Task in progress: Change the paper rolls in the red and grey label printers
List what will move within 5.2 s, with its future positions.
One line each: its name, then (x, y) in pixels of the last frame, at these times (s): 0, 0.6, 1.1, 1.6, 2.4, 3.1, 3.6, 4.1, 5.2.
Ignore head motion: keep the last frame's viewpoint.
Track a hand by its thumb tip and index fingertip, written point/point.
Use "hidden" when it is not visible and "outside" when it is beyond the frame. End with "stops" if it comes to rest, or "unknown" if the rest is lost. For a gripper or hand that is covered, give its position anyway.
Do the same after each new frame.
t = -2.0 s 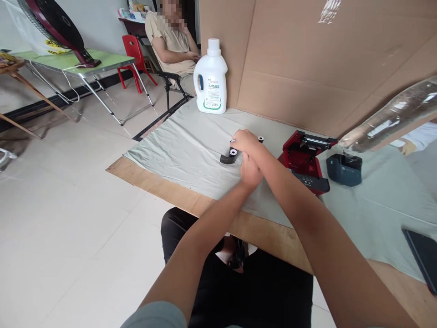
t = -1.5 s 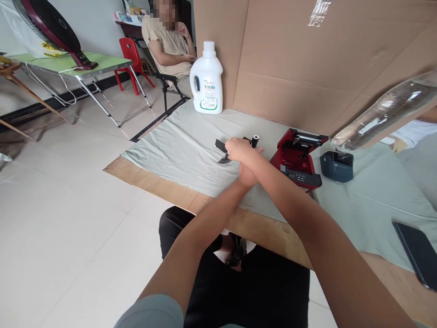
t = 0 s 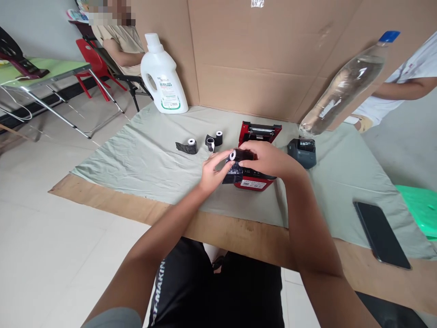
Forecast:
red label printer: (257, 169) (257, 169) (257, 169) (257, 169) (258, 163) (259, 164) (259, 163) (258, 164) (257, 135)
black paper roll: (240, 156) (258, 150) (251, 160) (256, 163) hidden hidden hidden hidden hidden
left hand: (233, 161)/(233, 151) (236, 167)/(244, 159) (241, 176)/(252, 173) (244, 180)/(255, 176) (243, 178)/(247, 155) (247, 175)/(254, 156) (248, 175)/(255, 157) (244, 169)/(248, 153) (243, 133)/(241, 123)
right hand: (242, 162)/(241, 160) (261, 154)/(254, 151) (257, 159)/(250, 162) (278, 126)/(270, 126) (268, 163)/(263, 147) (270, 160)/(262, 146) (269, 159)/(261, 146) (267, 165)/(262, 146) (266, 147)/(276, 131)

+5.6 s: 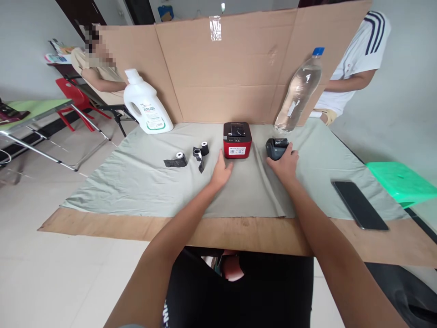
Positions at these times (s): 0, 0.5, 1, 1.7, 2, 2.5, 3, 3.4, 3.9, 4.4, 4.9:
grey label printer: (277, 149) (241, 173) (242, 170) (242, 171) (243, 171) (243, 172) (243, 173) (243, 173) (244, 175) stops
left hand: (234, 161)/(222, 148) (233, 175)/(234, 165) (231, 180)/(238, 176) (227, 179)/(234, 176) (227, 177)/(233, 174) (231, 176)/(234, 176) (231, 174)/(232, 181) (231, 174)/(233, 179) (234, 171)/(234, 164) (232, 165)/(234, 162) (230, 164)/(231, 167)
right hand: (267, 159)/(289, 143) (238, 185)/(257, 162) (236, 187)/(256, 166) (236, 190)/(254, 169) (235, 190)/(254, 168) (236, 189)/(256, 161) (236, 189)/(255, 161) (236, 189)/(255, 161) (237, 191)/(253, 162) (256, 174)/(251, 174) (250, 163)/(250, 174)

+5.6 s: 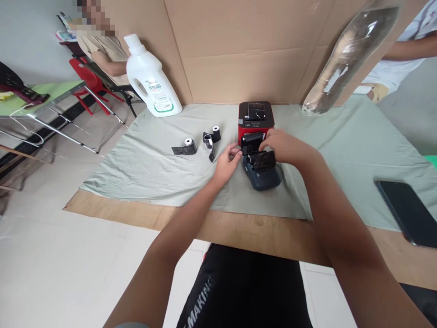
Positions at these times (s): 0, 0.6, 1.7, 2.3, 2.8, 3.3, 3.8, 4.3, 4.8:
black paper roll: (216, 134) (216, 134) (216, 134) (216, 134) (215, 133) (244, 120) (258, 155) (256, 157) (256, 161)
black paper roll: (260, 158) (238, 146) (241, 137) (181, 157) (183, 162) stops
left hand: (241, 151)/(240, 144) (239, 153)/(236, 141) (243, 155)/(234, 147) (245, 159)/(247, 160) (243, 160)/(241, 165) (241, 157)/(242, 158) (244, 162)/(243, 155) (247, 166)/(247, 159) (255, 182)/(262, 174)
right hand: (270, 153)/(260, 154) (242, 145)/(241, 143) (241, 135)/(236, 127) (187, 170)/(179, 162) (210, 128)/(214, 122) (248, 121)/(258, 119) (259, 155)/(266, 151) (259, 157)/(257, 155) (261, 155)/(259, 159)

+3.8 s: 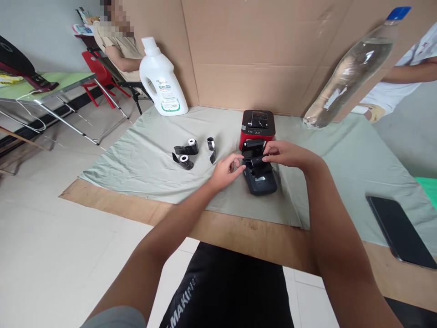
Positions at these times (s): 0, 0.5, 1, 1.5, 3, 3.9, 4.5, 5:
grey label printer: (260, 176) (260, 176) (260, 177) (259, 175) (265, 177) (262, 175) (303, 138) (299, 136)
left hand: (244, 166)/(243, 160) (246, 171)/(247, 164) (252, 187)/(259, 179) (257, 194)/(272, 182) (244, 178)/(257, 165) (242, 177)/(250, 172) (258, 194)/(262, 178) (252, 174)/(252, 155)
right hand: (258, 162)/(266, 158) (258, 163)/(257, 161) (261, 161)/(258, 165) (274, 148)/(273, 151) (262, 170)/(266, 165) (255, 183)/(273, 162) (290, 151)/(329, 136) (280, 140)/(310, 124)

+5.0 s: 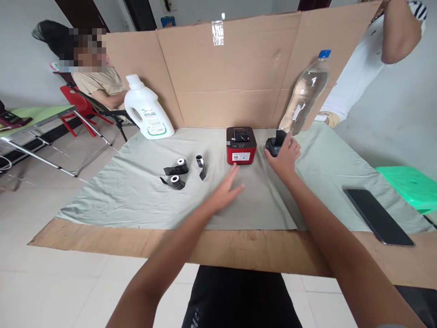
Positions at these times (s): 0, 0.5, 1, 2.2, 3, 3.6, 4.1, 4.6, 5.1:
red label printer: (241, 146) (239, 150) (245, 175) (244, 177) (245, 171) (246, 172) (246, 171) stops
left hand: (242, 184)/(240, 166) (232, 162)/(225, 142) (232, 198)/(226, 170) (224, 186)/(230, 178) (237, 189)/(240, 178) (239, 190)/(242, 182) (244, 202)/(249, 185) (241, 204)/(246, 190) (224, 166)/(228, 159)
right hand: (262, 150)/(284, 133) (240, 166)/(249, 143) (246, 196)/(259, 166) (261, 181)/(257, 162) (256, 146)/(253, 133) (259, 154)/(264, 160) (254, 163)/(245, 167) (244, 172)/(243, 175) (252, 164)/(249, 165)

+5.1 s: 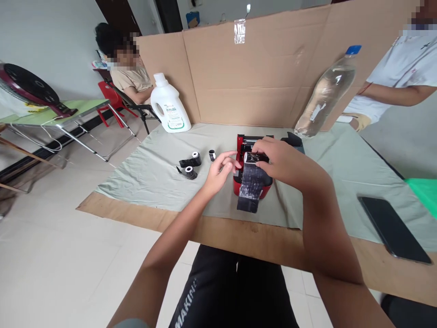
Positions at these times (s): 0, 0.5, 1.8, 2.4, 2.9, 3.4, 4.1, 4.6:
black paper roll: (253, 159) (246, 152) (235, 152) (203, 133) (209, 147) stops
black paper roll: (195, 159) (195, 159) (195, 159) (195, 159) (195, 159) (197, 160) (256, 162) (252, 169)
left hand: (233, 161)/(238, 156) (241, 160)/(239, 151) (234, 159)/(230, 151) (232, 160)/(234, 169) (240, 166)/(237, 162) (239, 165)/(236, 170) (233, 161)/(231, 172) (238, 174)/(244, 178)
right hand: (260, 162)/(256, 162) (244, 155)/(240, 155) (240, 151)/(237, 146) (204, 134)/(200, 127) (199, 143)/(205, 141) (197, 159)/(194, 155) (257, 162)/(256, 164) (250, 166)/(253, 172)

